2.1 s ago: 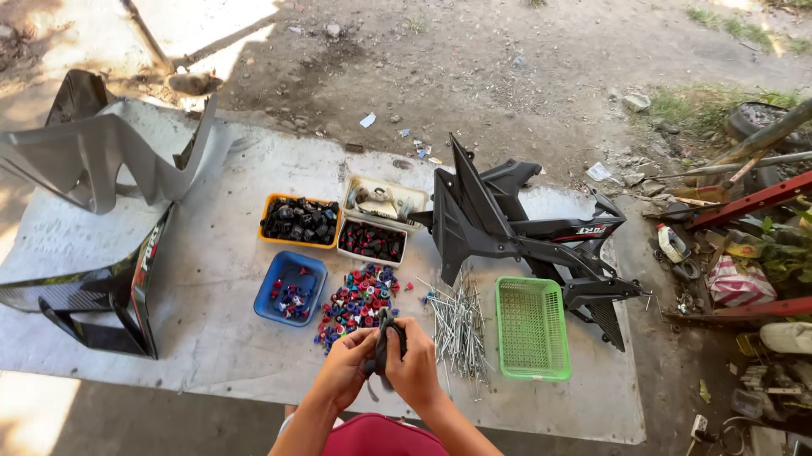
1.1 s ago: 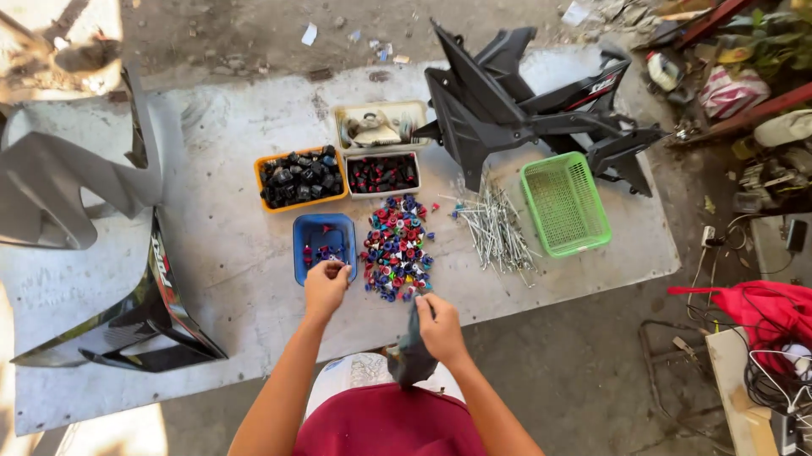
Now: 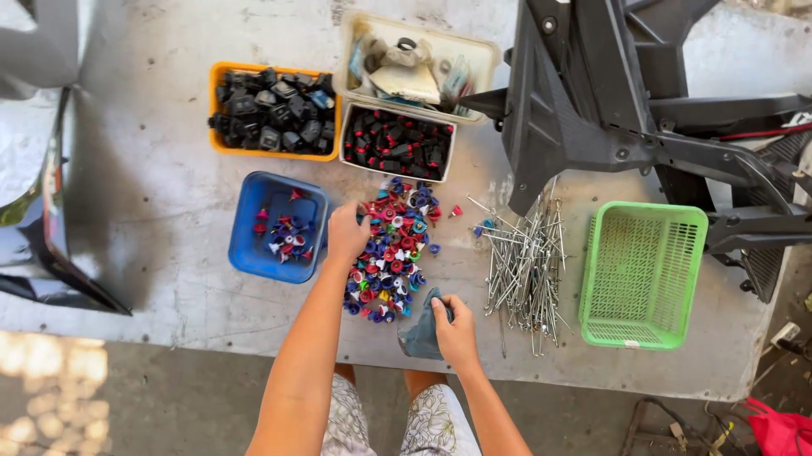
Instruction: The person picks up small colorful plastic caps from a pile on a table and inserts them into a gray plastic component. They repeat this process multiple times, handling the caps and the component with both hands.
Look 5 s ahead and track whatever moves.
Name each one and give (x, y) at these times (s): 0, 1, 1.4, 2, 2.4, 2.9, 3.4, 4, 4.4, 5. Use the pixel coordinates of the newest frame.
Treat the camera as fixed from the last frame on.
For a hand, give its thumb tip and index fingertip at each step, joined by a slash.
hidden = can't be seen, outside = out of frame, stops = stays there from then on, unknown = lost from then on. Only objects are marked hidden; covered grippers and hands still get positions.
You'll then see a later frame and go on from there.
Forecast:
gray cloth glove: (421, 333) outside outside outside outside outside outside outside outside outside
small red plastic caps: (363, 212) (366, 323) (369, 442) (457, 423) (411, 426) (352, 430) outside outside (509, 453) (466, 451)
left hand: (369, 220)/(364, 217) (353, 437)/(357, 442) (413, 450)/(428, 437) (485, 407)/(483, 434) (485, 426)/(495, 434) (379, 417)/(378, 424) outside outside outside outside
right hand: (437, 301)/(430, 309) outside outside outside outside outside/(422, 444) outside outside outside (468, 416)/outside

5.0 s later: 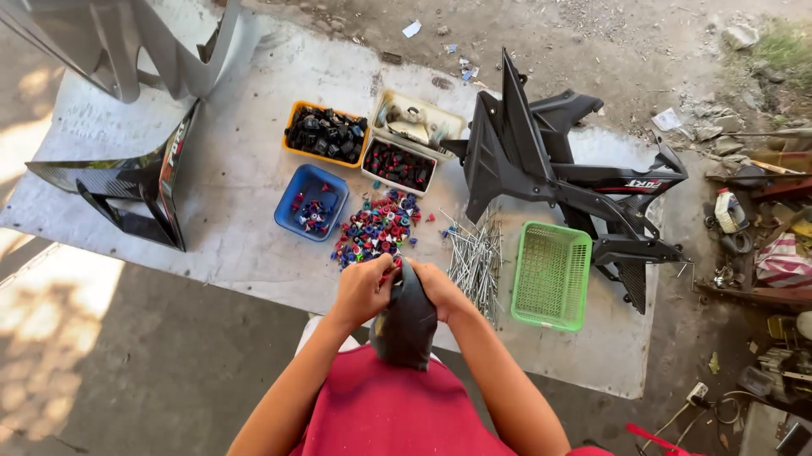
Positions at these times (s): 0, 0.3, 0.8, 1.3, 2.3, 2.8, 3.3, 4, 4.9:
gray cloth glove: (405, 322) (382, 313) (345, 309) (363, 298) (409, 274) (336, 295) (322, 297) (388, 311) (390, 327)
small red plastic caps: (395, 263) (324, 238) (330, 223) hidden hidden hidden hidden hidden hidden
left hand: (398, 272)/(389, 274) (335, 236)/(329, 244) (332, 214)/(343, 227) (356, 269)/(375, 242) (405, 257)/(405, 266) (352, 234)/(339, 254) (343, 243)/(349, 238) (405, 251)/(392, 266) (356, 242)/(350, 251)
right hand: (399, 252)/(400, 277) (399, 255)/(392, 273) (362, 276)/(356, 274) (371, 262)/(368, 259) (419, 277)/(415, 272) (353, 261)/(349, 251) (371, 269)/(369, 259) (403, 269)/(407, 261) (408, 274)/(412, 296)

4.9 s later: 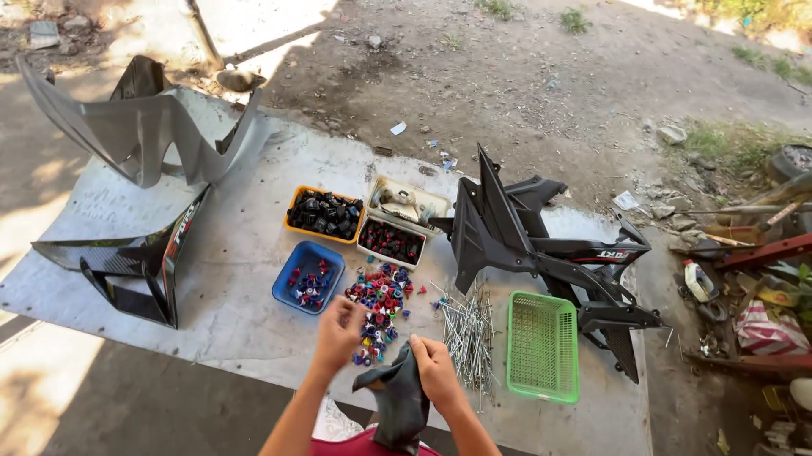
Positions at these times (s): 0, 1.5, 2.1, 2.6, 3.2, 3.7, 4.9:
gray cloth glove: (397, 396) (378, 357) (436, 365) (396, 364) (325, 345) (338, 332) (412, 357)
left hand: (364, 310)/(358, 319) (391, 323)/(413, 299) (434, 335)/(442, 315) (399, 331)/(404, 340) (331, 290)/(335, 285) (354, 292)/(361, 298) (384, 314)/(392, 298)
right hand: (414, 340)/(417, 363) (417, 320)/(411, 316) (447, 325)/(440, 318) (416, 336)/(408, 325) (359, 318)/(354, 306) (365, 319)/(363, 304) (437, 345)/(429, 354)

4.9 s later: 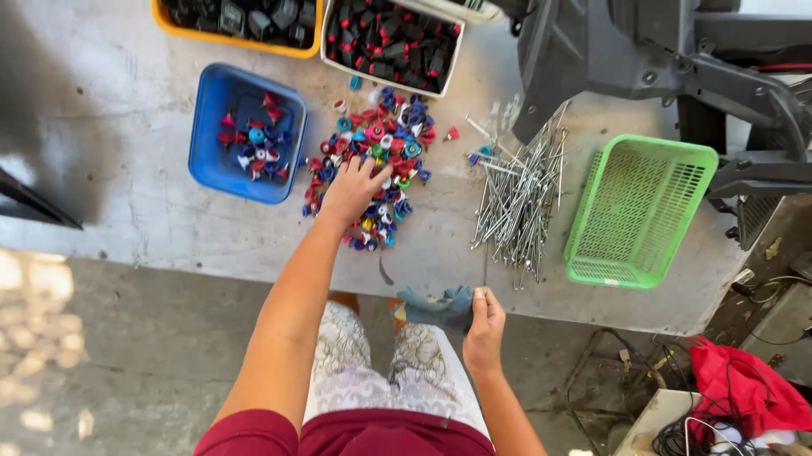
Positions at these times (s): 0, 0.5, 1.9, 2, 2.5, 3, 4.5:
gray cloth glove: (439, 309) (442, 319) (468, 406) (476, 418) (455, 448) (408, 289) outside
handful of colorful plastic caps: hidden (374, 165) hidden hidden (395, 327) hidden (431, 425)
left hand: (379, 186)/(391, 162) (375, 182)/(381, 170) (455, 321)/(444, 338) (455, 313)/(445, 329) (375, 286)/(384, 316) (396, 145)/(405, 158) (417, 430)/(451, 410)
right hand: (479, 287)/(466, 305) (490, 306)/(471, 323) (480, 380)/(473, 383) (490, 390)/(483, 395) (477, 415)/(470, 410) (493, 245)/(487, 240) outside

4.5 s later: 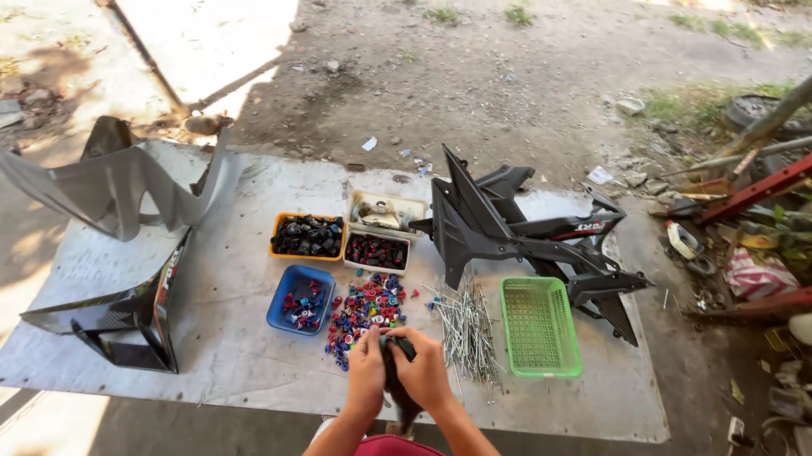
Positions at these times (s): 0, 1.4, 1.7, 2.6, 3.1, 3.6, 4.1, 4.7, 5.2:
gray cloth glove: (398, 380) (286, 382) (317, 367) (425, 416) (333, 366) (324, 405) (346, 402) (377, 386) (367, 380)
handful of colorful plastic caps: (383, 337) hidden (314, 309) (306, 324) (303, 330) hidden hidden hidden hidden
left hand: (374, 331)/(395, 333) (314, 304)/(331, 316) (326, 307)/(325, 294) (418, 358)/(417, 365) (311, 329)/(312, 327) (321, 305)/(314, 302) (363, 302)/(347, 283) (335, 291)/(336, 290) (325, 287)/(337, 284)
right hand: (391, 348)/(387, 334) (309, 338)/(298, 341) (335, 327)/(340, 314) (430, 363)/(419, 361) (338, 334)/(337, 330) (347, 383)/(340, 392) (365, 390)/(359, 392) (399, 373)/(392, 375) (389, 365)/(381, 369)

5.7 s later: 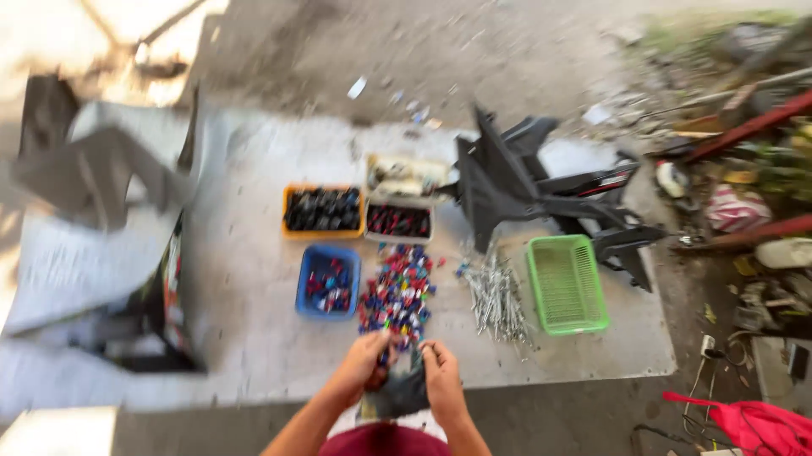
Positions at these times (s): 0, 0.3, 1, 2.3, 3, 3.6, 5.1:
gray cloth glove: (400, 390) (425, 376) (518, 353) (422, 383) (478, 348) (519, 342) (412, 358)
handful of teal and red plastic caps: (381, 365) (420, 345) (502, 315) (419, 328) (457, 314) (511, 319) (389, 325)
left hand: (382, 332)/(397, 344) (415, 337)/(427, 343) (499, 315)/(500, 312) (411, 319)/(407, 342) (462, 326)/(449, 336) (514, 333)/(514, 327) (383, 314)/(395, 309)
right hand: (425, 351)/(416, 350) (442, 343)/(437, 341) (518, 328)/(515, 324) (428, 343)/(432, 331) (479, 329)/(476, 320) (521, 322)/(516, 317) (427, 344)/(427, 331)

